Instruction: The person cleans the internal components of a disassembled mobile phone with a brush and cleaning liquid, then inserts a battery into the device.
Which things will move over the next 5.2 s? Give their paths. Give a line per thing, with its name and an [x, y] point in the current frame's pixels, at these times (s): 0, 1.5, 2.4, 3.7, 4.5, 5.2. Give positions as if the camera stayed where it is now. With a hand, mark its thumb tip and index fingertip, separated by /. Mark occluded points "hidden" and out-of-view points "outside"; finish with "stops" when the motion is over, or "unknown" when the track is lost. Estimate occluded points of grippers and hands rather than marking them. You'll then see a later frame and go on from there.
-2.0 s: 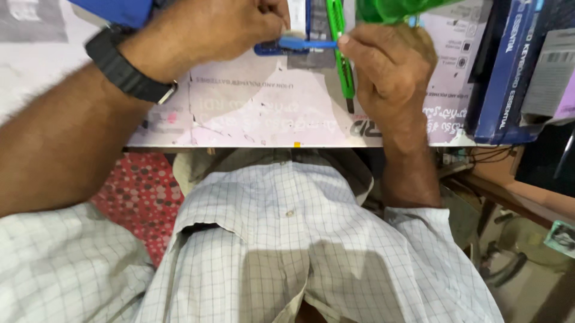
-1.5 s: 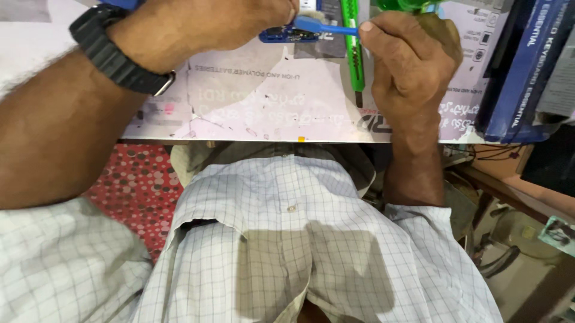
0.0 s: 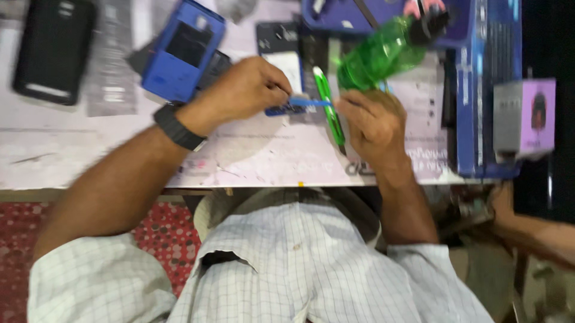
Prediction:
blue toothbrush: [322, 103] [324, 105] [322, 105] [324, 104] [349, 99] [322, 115]
opened blue mobile phone: [281, 66] [284, 69] [284, 66] hidden [294, 105] [300, 103]
right hand: [351, 107]/[340, 102] [345, 109]/[338, 106] [343, 108]/[338, 105] [350, 105]/[334, 104] [362, 107]/[363, 99] [344, 114]/[334, 109]

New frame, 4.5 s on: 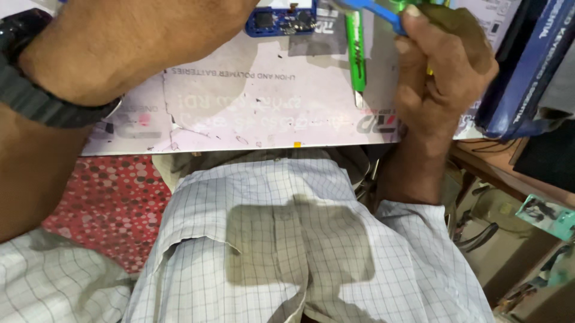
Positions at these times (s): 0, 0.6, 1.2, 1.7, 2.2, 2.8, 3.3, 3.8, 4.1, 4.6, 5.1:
blue toothbrush: [382, 12] [329, 37] [326, 42] [388, 34] [364, 33] [352, 50] [372, 25] [356, 36] [356, 35] [361, 28] [356, 31]
opened blue mobile phone: [282, 13] [292, 9] [295, 14] [296, 17] [311, 17] [306, 12] [308, 18] [312, 8] [317, 7] stops
right hand: [399, 30]/[410, 14] [367, 39]/[354, 29] [365, 41]/[345, 35] [409, 48]/[416, 39] [399, 37]/[390, 24] [385, 51]/[373, 48] [409, 34]/[386, 21] [401, 43]/[379, 35] [399, 40]/[383, 37] [403, 43]/[385, 33] [403, 41]/[387, 32]

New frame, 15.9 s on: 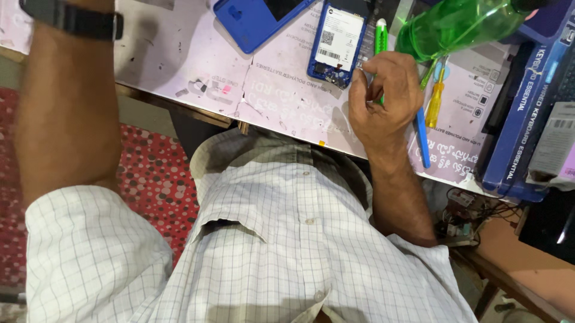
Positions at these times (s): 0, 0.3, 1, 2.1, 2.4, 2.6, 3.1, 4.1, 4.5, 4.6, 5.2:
black phone battery: hidden [283, 6] [357, 43] [361, 56] [353, 54] [359, 51] [352, 62] [357, 62] [361, 58] [361, 55] [364, 64]
right hand: [360, 72]/[368, 67] [357, 73]/[371, 60] [358, 44]/[372, 29] [381, 67]/[382, 64] [378, 67]/[383, 64] [366, 72]/[389, 67] [370, 78]/[375, 65] [380, 68]/[380, 64] [366, 73]/[377, 67] [365, 73]/[377, 68] [364, 74]/[374, 59]

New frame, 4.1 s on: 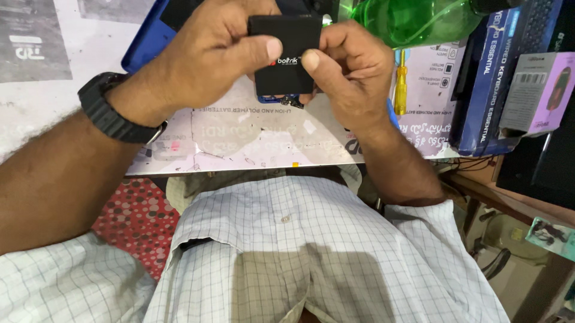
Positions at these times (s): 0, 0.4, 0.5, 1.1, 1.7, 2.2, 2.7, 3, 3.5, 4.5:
black phone battery: [284, 54] [287, 47] [286, 45] [292, 54] [297, 45] [296, 44] [293, 45] [288, 47] stops
left hand: [276, 46]/[277, 59] [285, 70]/[282, 53] [282, 72]/[283, 49] [282, 64]/[282, 50] [277, 35]/[282, 21] [276, 30]/[272, 53] [264, 27]/[271, 51] [257, 24]/[277, 38] stops
right hand: [310, 54]/[310, 49] [298, 62]/[308, 52] [297, 63]/[308, 54] [298, 63]/[302, 45] [314, 49]/[320, 43] [314, 48]/[325, 49] [305, 48]/[320, 53] [302, 51]/[316, 52] [300, 48]/[316, 53] [299, 49]/[313, 57]

